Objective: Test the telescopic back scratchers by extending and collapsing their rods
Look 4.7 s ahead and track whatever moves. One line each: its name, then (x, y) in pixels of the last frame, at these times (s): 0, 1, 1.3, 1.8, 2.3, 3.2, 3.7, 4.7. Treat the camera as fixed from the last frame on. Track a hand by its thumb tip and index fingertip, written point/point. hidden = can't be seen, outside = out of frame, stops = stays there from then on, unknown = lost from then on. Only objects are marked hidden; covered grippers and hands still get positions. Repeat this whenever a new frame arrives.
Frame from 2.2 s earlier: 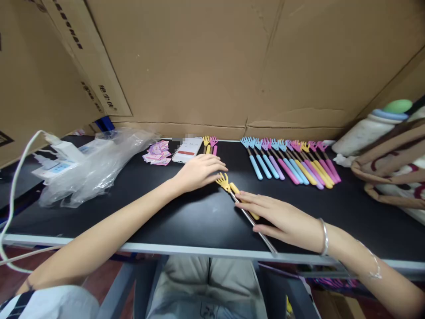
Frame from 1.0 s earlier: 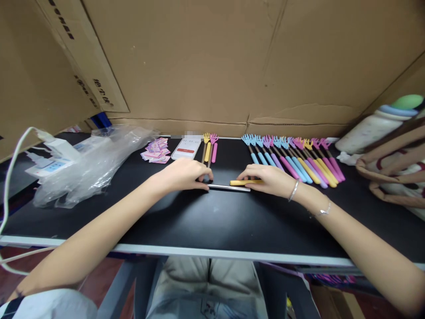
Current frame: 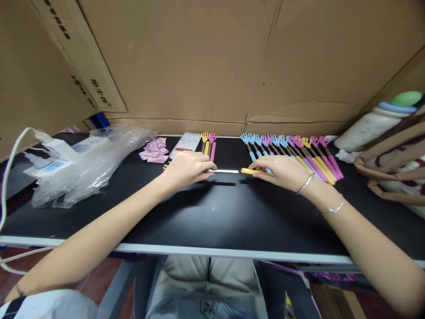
right hand: (254, 174)/(251, 171) (251, 174)/(249, 171) (252, 171)/(249, 169) (254, 166)/(247, 168) (254, 166)/(250, 167) (251, 166)/(250, 165) (250, 167)/(249, 166) (249, 168)/(249, 166)

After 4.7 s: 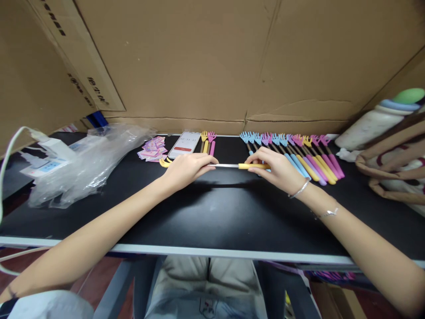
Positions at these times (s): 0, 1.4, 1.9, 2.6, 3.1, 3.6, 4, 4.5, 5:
right hand: (248, 167)/(248, 165) (251, 164)/(254, 173) (251, 166)/(252, 170) (245, 168)/(249, 167) (245, 170)/(247, 167) (245, 169)/(246, 169) (245, 168)/(245, 174) (246, 168)/(246, 171) (248, 169)/(253, 171)

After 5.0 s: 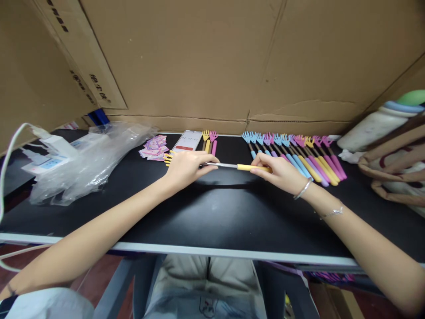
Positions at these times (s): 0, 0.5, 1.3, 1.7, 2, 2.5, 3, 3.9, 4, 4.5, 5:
yellow-claw back scratcher with metal rod: (209, 163) (210, 166) (211, 170) (211, 169) (211, 168) (212, 170) (212, 174) (218, 167) (217, 165) (217, 164) (218, 170)
yellow handle grip: (254, 168) (253, 171) (252, 177) (252, 176) (250, 174) (249, 177) (248, 187) (256, 169) (255, 167) (254, 168) (254, 175)
left hand: (217, 166)/(215, 162) (218, 168)/(217, 164) (222, 172)/(220, 167) (222, 172)/(219, 169) (220, 172)/(219, 167) (222, 173)/(222, 168) (227, 180)/(227, 174) (212, 168)/(209, 165) (212, 166)/(208, 164) (212, 164)/(212, 161) (217, 170)/(216, 167)
right hand: (250, 170)/(256, 171) (250, 169)/(252, 175) (248, 172)/(251, 183) (245, 175)/(248, 177) (244, 175)/(245, 175) (244, 175)/(242, 183) (244, 179)/(242, 196) (252, 171)/(251, 172) (253, 171)/(252, 170) (251, 168)/(248, 170) (249, 172)/(247, 181)

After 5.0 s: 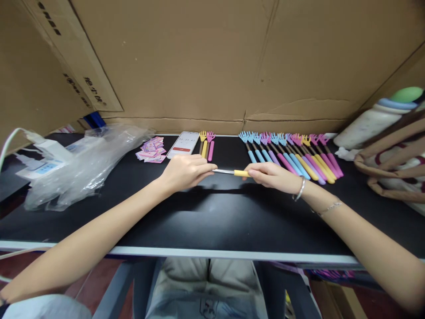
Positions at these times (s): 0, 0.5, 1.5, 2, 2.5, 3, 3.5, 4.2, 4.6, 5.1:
yellow-claw back scratcher with metal rod: (215, 171) (216, 173) (215, 172) (217, 169) (219, 171) (221, 177) (220, 172) (219, 171) (221, 176) (221, 174)
yellow handle grip: (250, 175) (250, 177) (242, 172) (244, 171) (245, 173) (245, 182) (244, 174) (242, 172) (243, 179) (244, 176)
left hand: (214, 171)/(213, 168) (217, 173)/(215, 169) (210, 175)/(209, 181) (212, 171)/(212, 169) (214, 171)/(213, 168) (219, 178)/(216, 173) (218, 173)/(215, 171) (215, 172)/(213, 169) (218, 175)/(215, 172) (219, 174)/(216, 172)
right hand: (246, 172)/(244, 181) (245, 173)/(248, 182) (243, 173)/(242, 171) (243, 172)/(240, 170) (243, 173)/(240, 178) (243, 176)/(240, 190) (242, 171)/(244, 177) (242, 175)/(241, 177) (243, 179)/(242, 189) (243, 172)/(242, 179)

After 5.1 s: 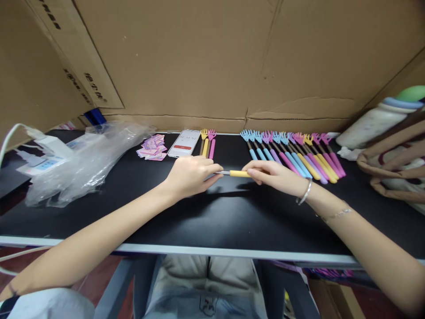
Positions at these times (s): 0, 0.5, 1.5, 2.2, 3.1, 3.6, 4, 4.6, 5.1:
yellow handle grip: (246, 175) (243, 170) (245, 175) (250, 170) (248, 169) (248, 169) (249, 169) (252, 181) (254, 176)
left hand: (220, 173)/(217, 171) (219, 170)/(217, 167) (221, 173)/(219, 169) (213, 170)/(211, 166) (211, 175)/(210, 170) (210, 174)/(210, 172) (214, 171)/(212, 169) (222, 174)/(216, 176) (224, 172)/(217, 169)
right hand: (245, 171)/(244, 178) (244, 171)/(240, 171) (244, 174)/(242, 181) (246, 173)/(248, 175) (246, 173)/(249, 171) (246, 172)/(248, 169) (246, 173)/(248, 170) (234, 181)/(233, 178) (237, 175)/(239, 173)

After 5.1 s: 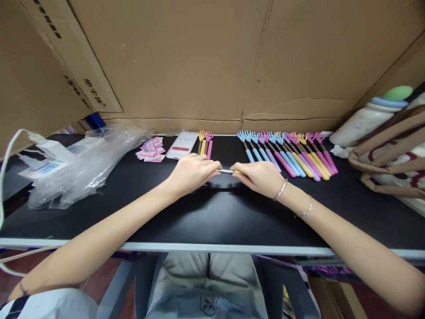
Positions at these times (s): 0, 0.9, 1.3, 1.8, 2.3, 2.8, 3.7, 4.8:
yellow-claw back scratcher with metal rod: (226, 171) (223, 166) (221, 165) (226, 162) (228, 158) (230, 157) (228, 157) (228, 154)
yellow handle grip: (249, 175) (254, 168) (260, 168) (294, 165) (309, 162) (334, 161) (338, 162) (335, 158)
left hand: (220, 172)/(214, 169) (209, 166)/(200, 164) (199, 165)/(192, 164) (175, 160)/(170, 158) (165, 159)/(160, 158) (147, 156)/(141, 156) (137, 156)/(136, 154) (127, 141)/(126, 140)
right hand: (233, 174)/(235, 173) (238, 168)/(241, 166) (245, 169)/(248, 166) (278, 166)/(280, 162) (293, 163)/(295, 161) (317, 162)/(319, 159) (330, 167)/(329, 160) (341, 152)/(340, 151)

